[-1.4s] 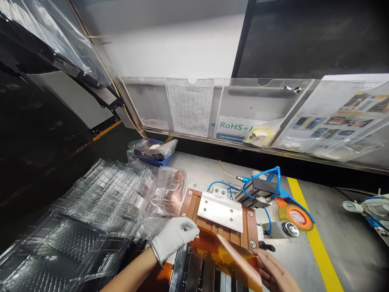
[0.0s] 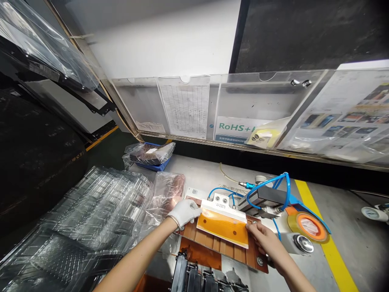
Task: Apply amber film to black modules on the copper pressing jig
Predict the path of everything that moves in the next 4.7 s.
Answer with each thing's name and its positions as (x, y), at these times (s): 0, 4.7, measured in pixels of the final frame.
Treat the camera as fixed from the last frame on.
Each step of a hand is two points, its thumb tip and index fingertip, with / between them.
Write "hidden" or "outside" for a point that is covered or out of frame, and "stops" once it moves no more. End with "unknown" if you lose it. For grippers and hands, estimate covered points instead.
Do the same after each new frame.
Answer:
left hand: (202, 211)/(197, 214) (228, 250)/(230, 236)
right hand: (245, 224)/(254, 234) (277, 275)/(274, 259)

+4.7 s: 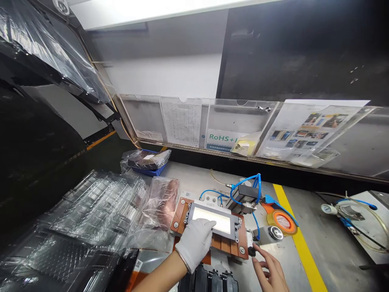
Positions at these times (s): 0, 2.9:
black module with white panel: (213, 221) (200, 278)
left hand: (214, 235)/(216, 226) (169, 280)/(171, 287)

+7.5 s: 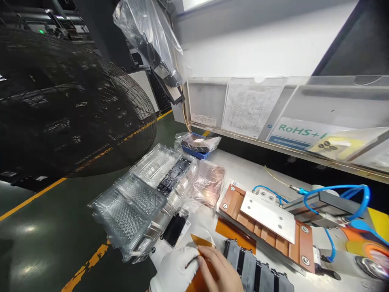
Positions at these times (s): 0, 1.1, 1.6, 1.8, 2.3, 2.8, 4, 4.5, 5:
stack of amber film sheets: (199, 264) (211, 270) (209, 271) (199, 267) (195, 256) (203, 241) stops
amber film sheet: hidden hidden hidden (251, 250) (302, 247) (265, 274) (272, 212) stops
left hand: (199, 259)/(203, 260) (217, 275)/(219, 273) (212, 266)/(202, 275) (194, 252)/(192, 253) (185, 238)/(184, 233) (253, 261)/(255, 260) (248, 198)/(244, 199) stops

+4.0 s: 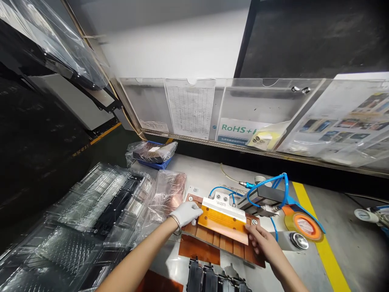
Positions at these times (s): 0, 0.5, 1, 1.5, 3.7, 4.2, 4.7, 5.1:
black module with white panel: hidden hidden hidden hidden (221, 260) (223, 227) (225, 227) (223, 225)
left hand: (203, 211)/(198, 215) (203, 211)/(199, 215) (202, 211)/(198, 214) (202, 210)/(199, 216) (222, 270)/(215, 249) (221, 251)/(214, 237) (228, 247)/(231, 231) (218, 240)/(217, 213)

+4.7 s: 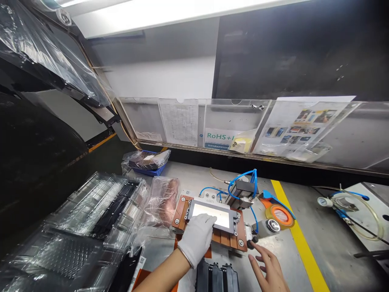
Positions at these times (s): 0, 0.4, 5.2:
black module with white panel: (211, 217) (211, 217) (94, 210)
left hand: (214, 233)/(217, 220) (207, 230)/(206, 208) (96, 195)/(96, 195)

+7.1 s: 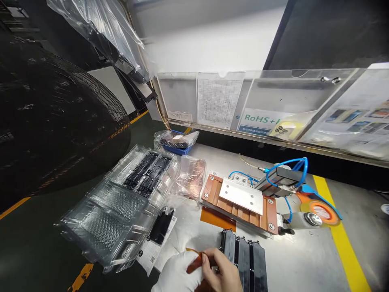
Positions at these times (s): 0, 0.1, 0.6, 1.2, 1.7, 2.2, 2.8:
amber film sheet: hidden hidden (220, 252) (258, 240) (229, 265) (242, 227) (241, 197)
left hand: (206, 263)/(203, 273) (207, 264)/(208, 268) (196, 259)/(194, 266) (173, 246)/(174, 238) (220, 248)/(220, 253) (219, 206)/(217, 210) (224, 184)/(220, 188)
right hand: (203, 256)/(199, 260) (205, 254)/(200, 255) (229, 239)/(225, 236) (261, 230)/(259, 230) (233, 248)/(229, 252) (269, 227)/(264, 236) (258, 194)/(268, 207)

